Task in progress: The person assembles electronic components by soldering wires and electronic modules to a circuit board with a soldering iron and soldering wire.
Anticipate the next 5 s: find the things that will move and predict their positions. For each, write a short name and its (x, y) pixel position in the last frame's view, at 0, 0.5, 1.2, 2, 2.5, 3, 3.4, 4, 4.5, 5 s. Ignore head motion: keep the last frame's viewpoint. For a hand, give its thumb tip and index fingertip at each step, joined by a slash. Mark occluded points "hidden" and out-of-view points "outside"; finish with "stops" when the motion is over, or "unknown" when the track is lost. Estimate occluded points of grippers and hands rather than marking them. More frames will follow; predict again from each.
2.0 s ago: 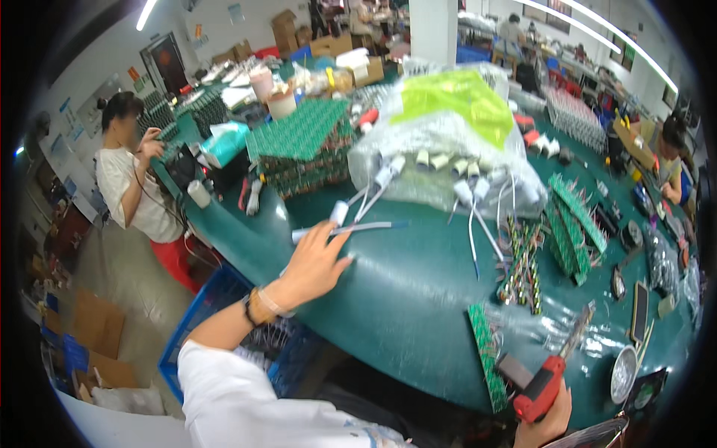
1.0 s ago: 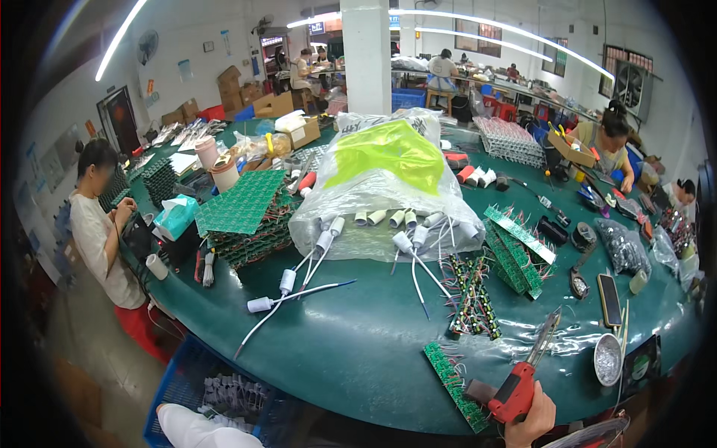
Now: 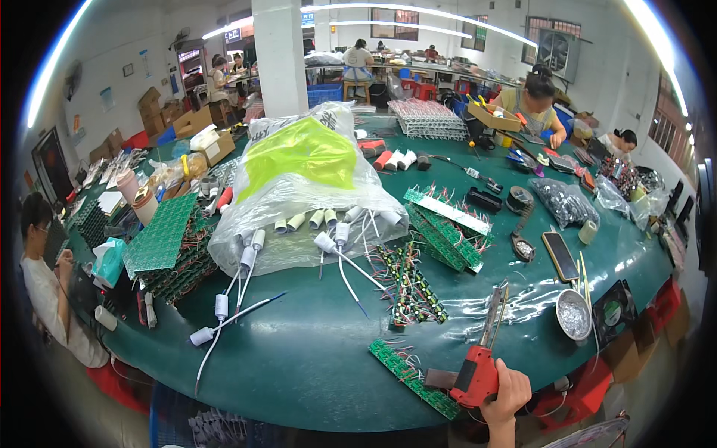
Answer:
white module with cable: (222, 305) (222, 305) (222, 305) (222, 305) (222, 305) (222, 305) (222, 305) (275, 331) (171, 287) (302, 329)
left hand: (268, 428)/(263, 425) (273, 419)/(266, 416) (281, 408)/(272, 404) (295, 395)/(283, 392) (296, 385)/(282, 382) (283, 417)/(267, 418) (217, 349)/(203, 339) (285, 337)/(274, 309) (169, 290)/(152, 269) (315, 341)/(319, 334)

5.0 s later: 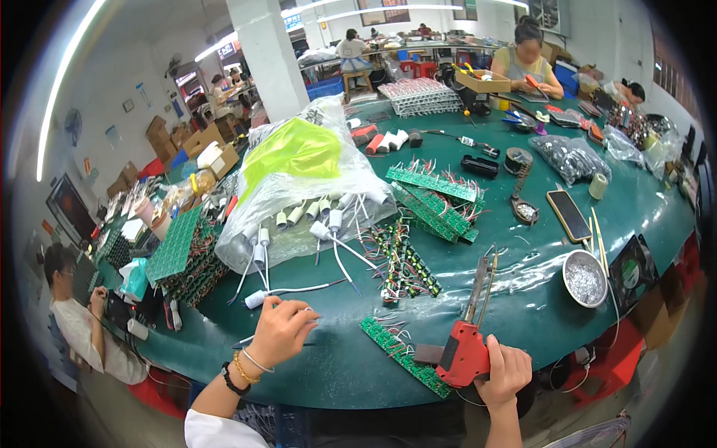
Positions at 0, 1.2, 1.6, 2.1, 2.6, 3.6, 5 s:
red soldering gun: (464, 353) (481, 398) (472, 391) (479, 390) (486, 396) (476, 393) (470, 395)
white module with cable: (298, 314) (345, 338) (348, 337) (350, 338) (350, 337) (354, 338) (357, 339)
left hand: (313, 325)/(314, 317) (357, 338)/(355, 335) stops
right hand: (474, 357)/(495, 337) (460, 426)/(485, 385) (446, 428)/(460, 391) (462, 427)/(462, 391) (474, 443)/(463, 399) (465, 432)/(453, 405) (447, 429)/(452, 396)

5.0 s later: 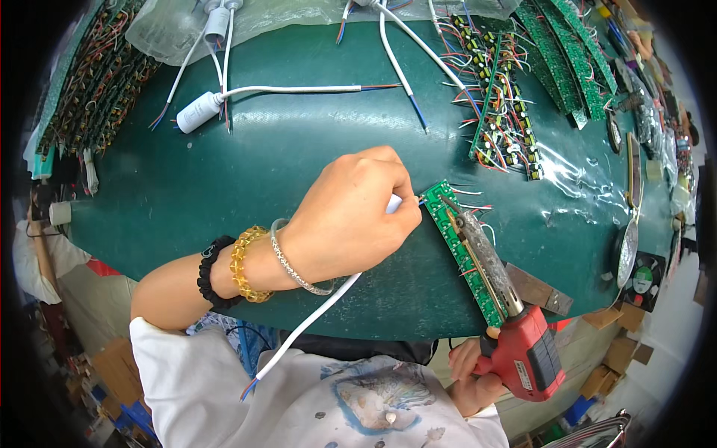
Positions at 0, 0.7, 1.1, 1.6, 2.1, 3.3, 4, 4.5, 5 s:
red soldering gun: (524, 345) (508, 336) (502, 333) (489, 326) (509, 338) (523, 344) stops
white module with cable: (393, 205) (381, 214) (394, 194) (390, 205) stops
white module with cable: (198, 112) (198, 112) (198, 112) (145, 98) (371, 268) hidden hidden (417, 225) (412, 221)
left hand: (407, 200)/(396, 201) (402, 208)/(394, 186) (339, 208)/(382, 174) (142, 119)/(124, 94) (400, 254)/(396, 244) (418, 208)/(422, 204) (418, 210)/(424, 204) (417, 214)/(420, 203) (422, 218)/(422, 217)
right hand: (496, 389)/(492, 324) (471, 380)/(477, 304) (463, 377)/(477, 300) (439, 349)/(441, 346) (462, 375)/(484, 306) (495, 400)/(494, 328) (495, 392)/(492, 326) (497, 393)/(494, 322) (503, 399)/(500, 325)

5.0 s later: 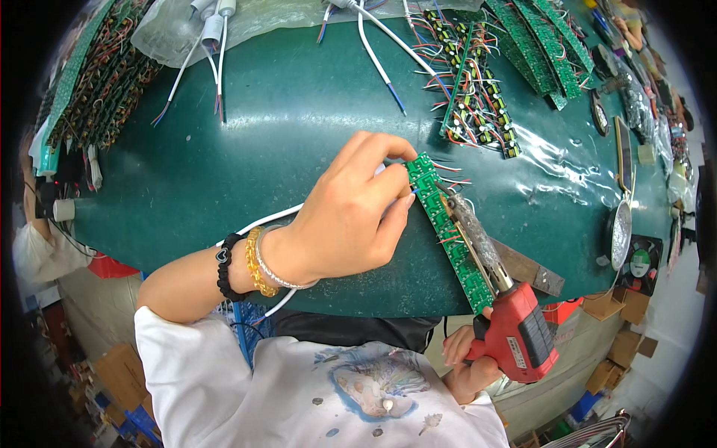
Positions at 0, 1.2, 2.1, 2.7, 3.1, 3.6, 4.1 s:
red soldering gun: (518, 324) (520, 326) (524, 332) (530, 335) (525, 331) (527, 341) (523, 348)
white module with cable: outside outside outside (312, 11) (317, 8) (413, 260) (399, 220)
white module with cable: outside outside outside (353, 9) stops
left hand: (400, 196)/(398, 194) (397, 191)/(394, 190) (380, 134)/(392, 111) (259, 71)/(260, 68) (323, 16)/outside (386, 238)/(402, 215) (401, 208)/(397, 207)
right hand: (494, 381)/(489, 307) (489, 383)/(488, 315) (503, 373)/(501, 318) (510, 373)/(505, 314) (506, 368)/(500, 312) (497, 382)/(496, 313) (498, 390)/(492, 322)

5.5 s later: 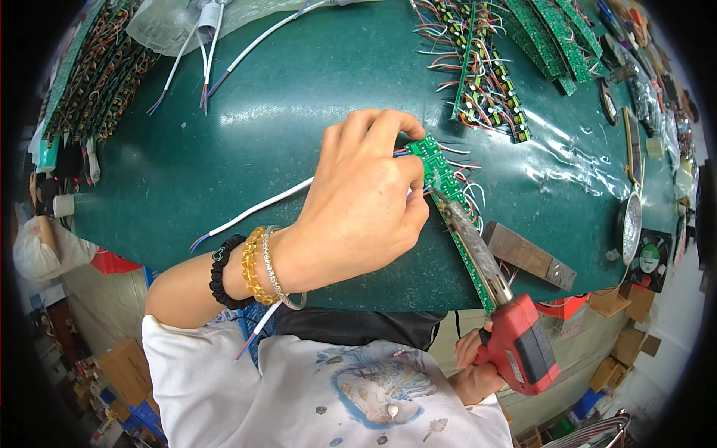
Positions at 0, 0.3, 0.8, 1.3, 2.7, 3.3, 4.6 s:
red soldering gun: (519, 336) (531, 345) (583, 343) (573, 319) (559, 323) (555, 314) (575, 345)
green circuit board strip: (457, 222) (455, 222) (457, 225) (453, 229) (472, 241) (472, 241) (462, 230)
white module with cable: (406, 196) (403, 196) (402, 196) (389, 192) (395, 220) (395, 220) hidden
white module with cable: outside outside outside outside outside outside (407, 220)
left hand: (410, 194)/(405, 193) (408, 192)/(404, 192) (405, 191)/(398, 190) (399, 188)/(392, 185) (475, 168)/(478, 153) (449, 152)/(455, 146) (414, 217)/(413, 215)
right hand: (495, 362)/(487, 321) (500, 394)/(501, 323) (547, 338)/(578, 307) (541, 316)/(561, 281) (525, 304)/(558, 285) (527, 300)/(521, 292) (543, 351)/(563, 305)

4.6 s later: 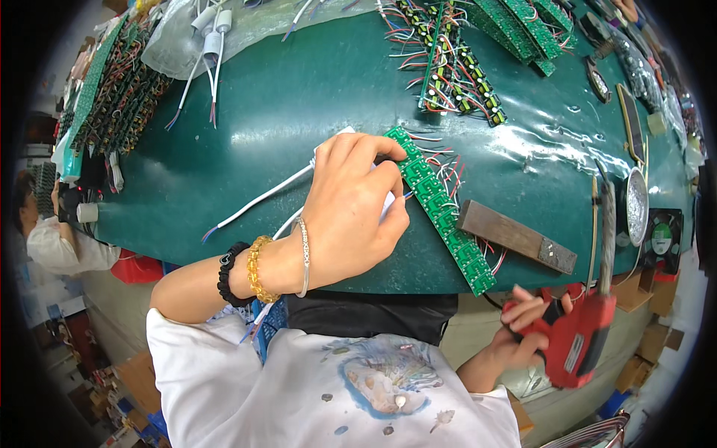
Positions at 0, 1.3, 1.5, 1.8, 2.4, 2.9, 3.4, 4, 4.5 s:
red soldering gun: (580, 329) (535, 328) (532, 327) (533, 327) (536, 329) (530, 332) (541, 333) (564, 309) (565, 294)
right hand: (544, 336)/(566, 289) (489, 376)/(504, 310) (490, 373)/(501, 307) (500, 374)/(501, 305) (505, 372)/(508, 309) (507, 368)/(499, 324) (522, 359)/(514, 315) (529, 320)/(554, 267) (537, 290)/(559, 259)

